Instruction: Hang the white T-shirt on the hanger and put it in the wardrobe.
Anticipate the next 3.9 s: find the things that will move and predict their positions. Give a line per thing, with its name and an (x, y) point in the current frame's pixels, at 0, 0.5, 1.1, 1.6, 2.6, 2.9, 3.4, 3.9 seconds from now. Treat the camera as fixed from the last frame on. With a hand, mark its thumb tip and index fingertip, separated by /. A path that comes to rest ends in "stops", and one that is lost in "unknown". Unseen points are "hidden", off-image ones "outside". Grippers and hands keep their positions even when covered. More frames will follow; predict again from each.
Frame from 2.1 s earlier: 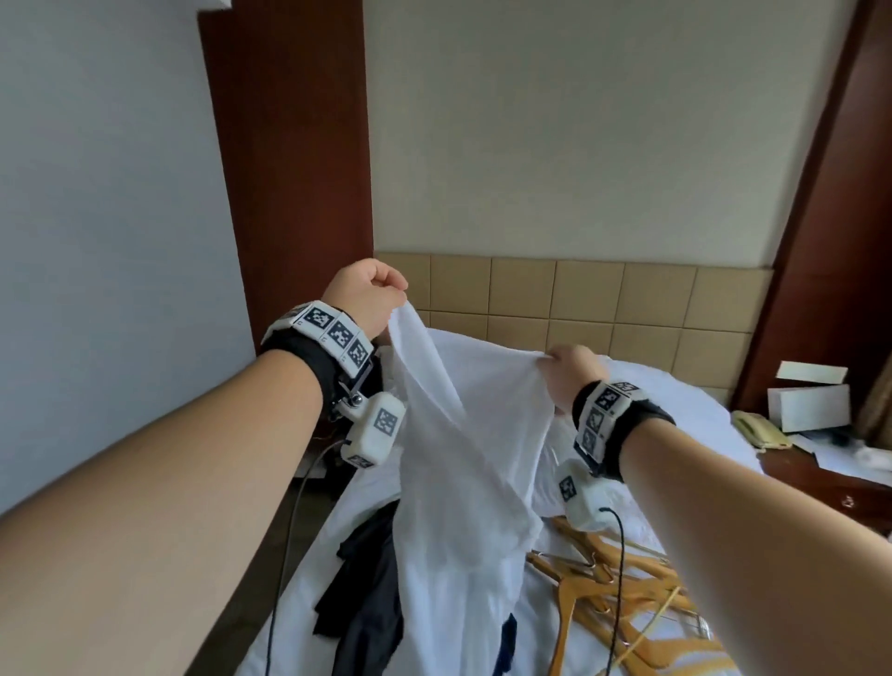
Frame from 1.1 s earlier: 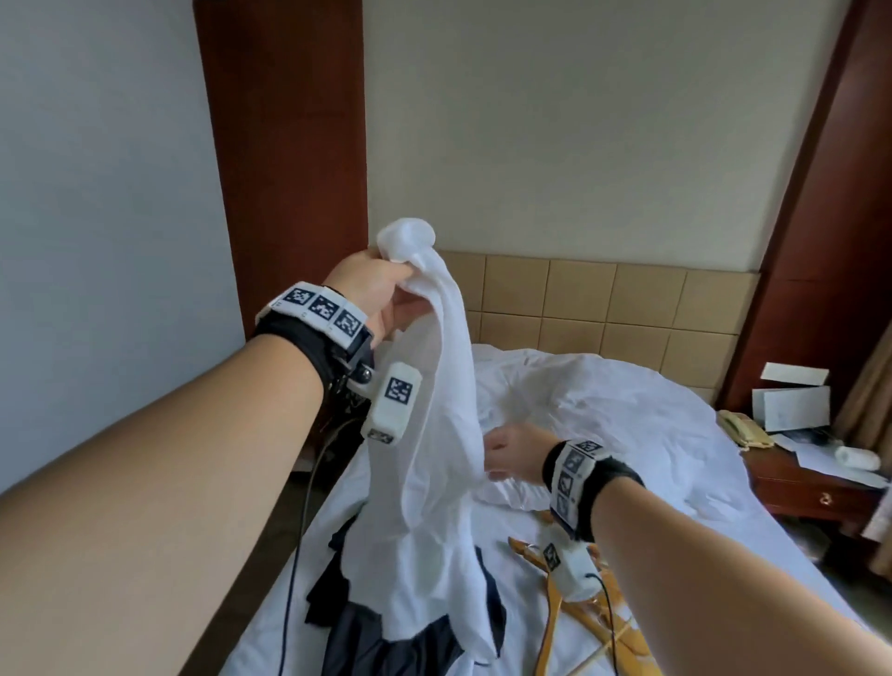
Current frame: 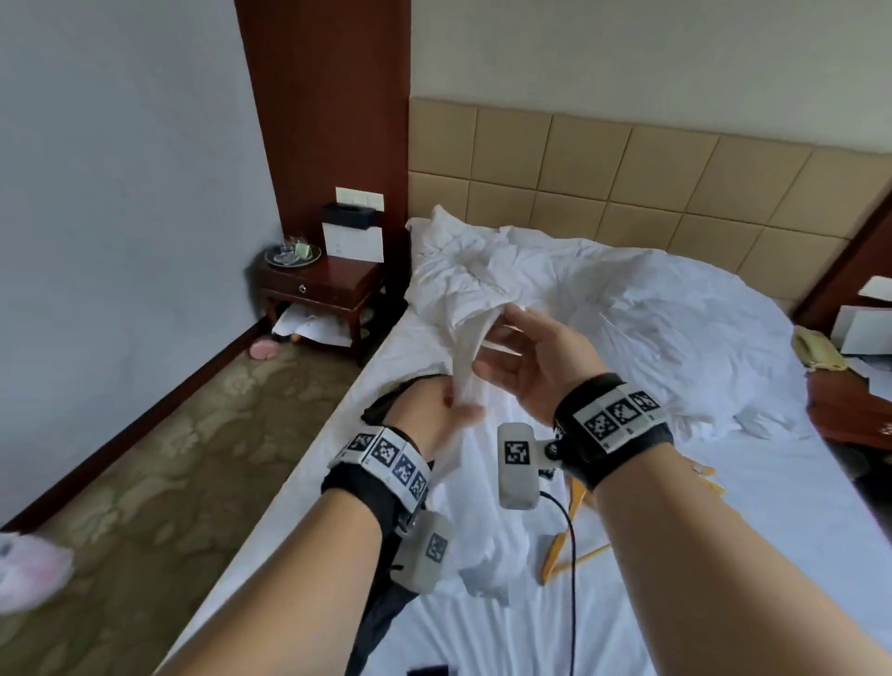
white T-shirt: (474, 460) (468, 478) (462, 469) (474, 477) (460, 484) (474, 500) (508, 550) (548, 564)
left hand: (488, 408)/(471, 410) (447, 370)/(455, 369) (494, 429)/(477, 395) (427, 377)/(440, 376) (413, 446)/(404, 449) (437, 408)/(428, 419) (506, 474)/(487, 482) (529, 491)/(513, 499)
right hand: (500, 314)/(492, 319) (458, 430)/(484, 440) (509, 358)/(490, 366) (598, 356)/(583, 361) (536, 379)/(542, 365) (579, 420)/(571, 403) (592, 525)/(593, 527) (607, 544)/(606, 549)

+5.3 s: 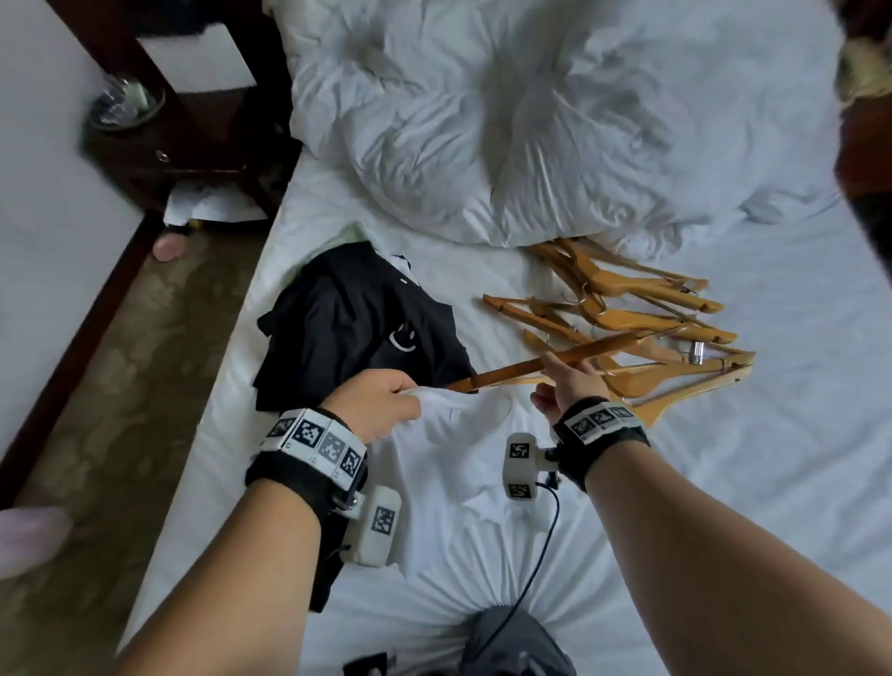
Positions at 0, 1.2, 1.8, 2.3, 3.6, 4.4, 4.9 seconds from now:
white T-shirt: (446, 474) (479, 482) (415, 519) (313, 556) (262, 477) (330, 473) (359, 474)
wooden hanger: (560, 360) (661, 383) hidden hidden hidden hidden hidden
left hand: (418, 410)/(421, 410) (465, 427)/(454, 429) (418, 399)/(397, 423) (323, 339)/(283, 395) (249, 195)/(175, 299) (334, 342)/(378, 314) (344, 325)/(373, 316)
right hand: (542, 355)/(543, 360) (592, 422)/(599, 427) (538, 343)/(547, 350) (447, 271)/(472, 273) (432, 53)/(466, 85) (329, 249)/(366, 285) (317, 291)/(324, 348)

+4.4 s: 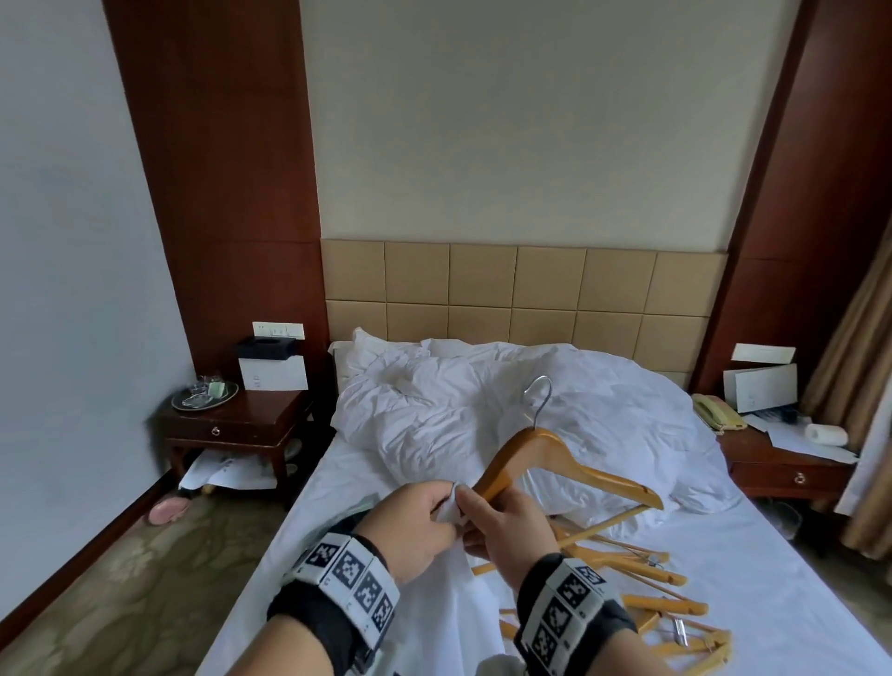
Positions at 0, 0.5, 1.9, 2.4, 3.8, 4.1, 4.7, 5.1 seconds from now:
white T-shirt: (446, 613) (454, 627) outside outside (377, 666) (370, 576) (381, 565) (395, 569)
wooden hanger: (537, 460) (500, 487) (420, 509) (396, 518) (334, 488) (323, 368) (350, 312) (379, 290)
left hand: (462, 525)/(480, 514) (449, 529)/(465, 523) (396, 556)/(400, 511) (403, 521)/(388, 526) (344, 495)/(329, 496) (341, 376)/(336, 364) (379, 324)/(371, 314) (402, 313)/(384, 288)
right hand: (459, 485)/(464, 506) (446, 505)/(437, 542) (524, 580)/(516, 569) (522, 558)/(516, 554) (510, 466)/(497, 456) (483, 414)/(493, 406) (403, 319)/(417, 301) (404, 333)/(425, 336)

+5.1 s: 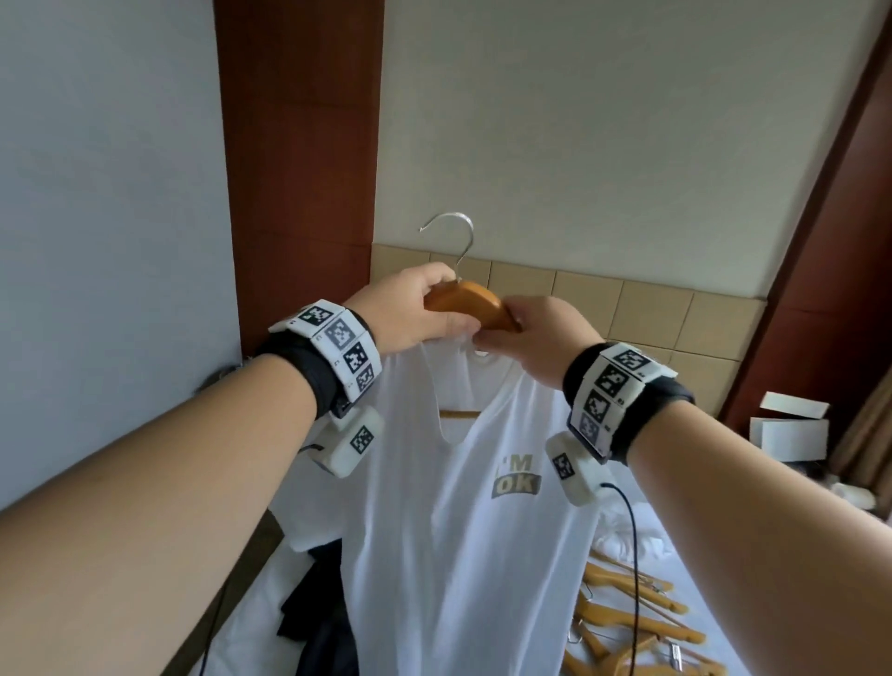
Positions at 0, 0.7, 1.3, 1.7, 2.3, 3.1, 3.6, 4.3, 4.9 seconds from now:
white T-shirt: (453, 516) (474, 518) (422, 498) (424, 488) (462, 490) (463, 518) (438, 538) (415, 520) (216, 675)
wooden hanger: (463, 304) (492, 301) (443, 288) (404, 274) (516, 297) (460, 389) (412, 435) (387, 370) (280, 374)
left hand: (481, 323)/(465, 302) (443, 346)/(426, 338) (395, 319)/(379, 324) (363, 313)/(349, 324) (459, 324)/(447, 321) (383, 424)/(354, 447) (343, 486)/(316, 520) (294, 443)/(254, 477) (84, 485)/outside
right hand: (477, 339)/(492, 344) (508, 326)/(517, 330) (562, 394)/(576, 383) (632, 380)/(625, 391) (538, 358)/(560, 371) (511, 414)/(515, 416) (489, 456)/(512, 481) (482, 416)/(502, 427) (446, 467)/(483, 493)

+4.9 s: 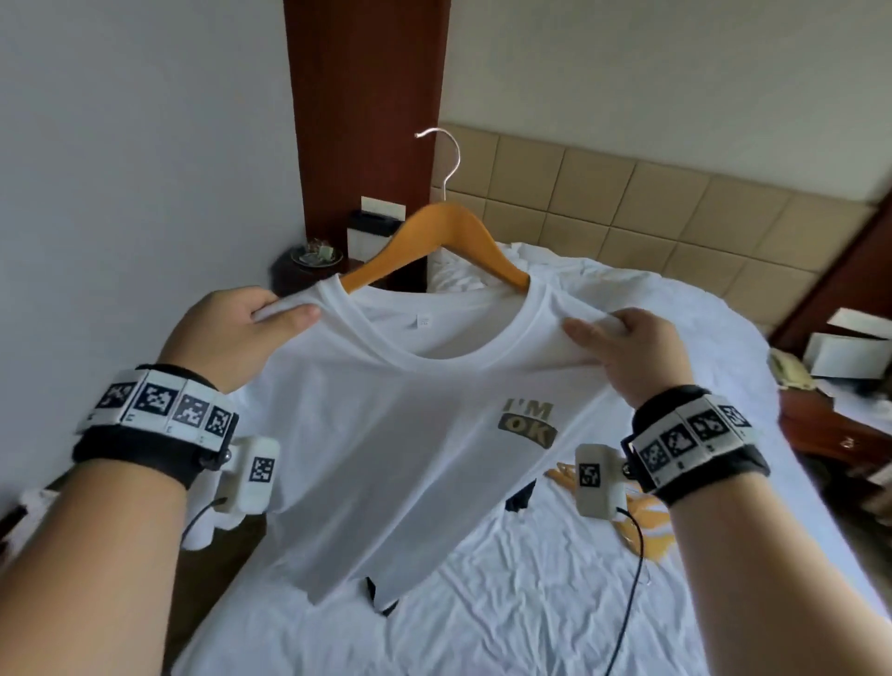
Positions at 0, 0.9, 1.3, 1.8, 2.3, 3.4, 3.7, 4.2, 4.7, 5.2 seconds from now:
white T-shirt: (411, 432) outside hidden hidden hidden hidden hidden hidden hidden hidden
wooden hanger: (445, 233) (209, 549) hidden hidden hidden hidden hidden hidden hidden hidden
left hand: (313, 305)/(260, 337) outside unknown
right hand: (566, 319)/(592, 343) (443, 583)/(484, 593) outside unknown

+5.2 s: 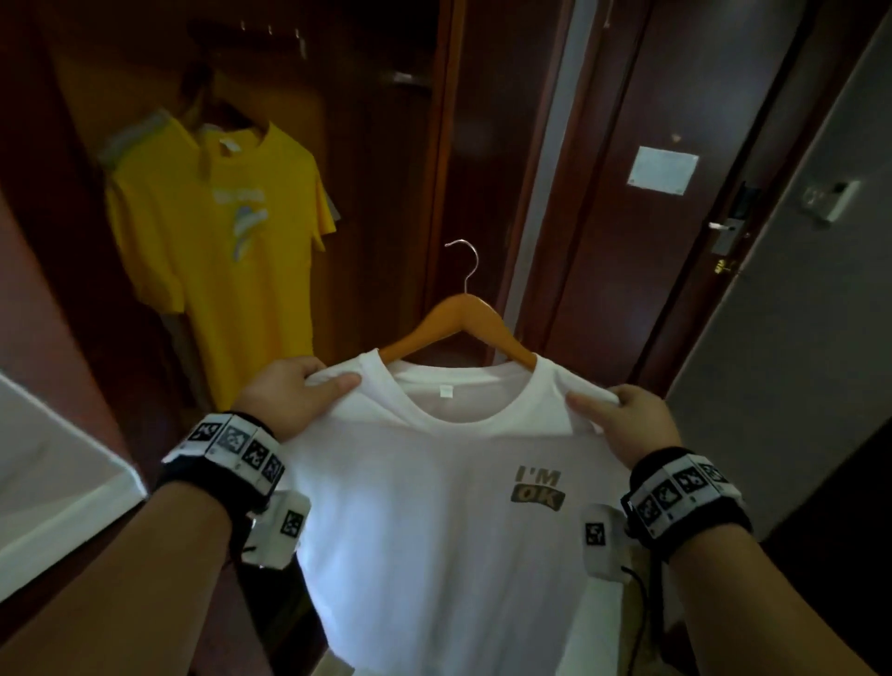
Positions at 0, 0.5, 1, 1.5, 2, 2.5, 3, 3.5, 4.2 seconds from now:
white T-shirt: (446, 523) (404, 384) (351, 288) (328, 221) (303, 211) (285, 229) (278, 237) (279, 233) (284, 243)
wooden hanger: (463, 318) (395, 225) (335, 153) (295, 97) (258, 80) (240, 102) (237, 105) (242, 104) (226, 100)
left hand: (358, 373)/(331, 394) (328, 264)/(303, 288) (284, 184)/(243, 197) (264, 130)/(231, 152) (230, 127)/(220, 147) (207, 154)/(193, 176) (194, 156)/(181, 173) (206, 138)/(156, 119) (205, 149)/(151, 130)
right hand: (571, 397)/(587, 409) (475, 276)/(488, 286) (408, 201)/(419, 211) (365, 150)/(370, 157) (332, 129)/(339, 140) (317, 154)/(324, 160) (315, 148)/(319, 163) (309, 150)/(309, 127) (284, 161)/(291, 135)

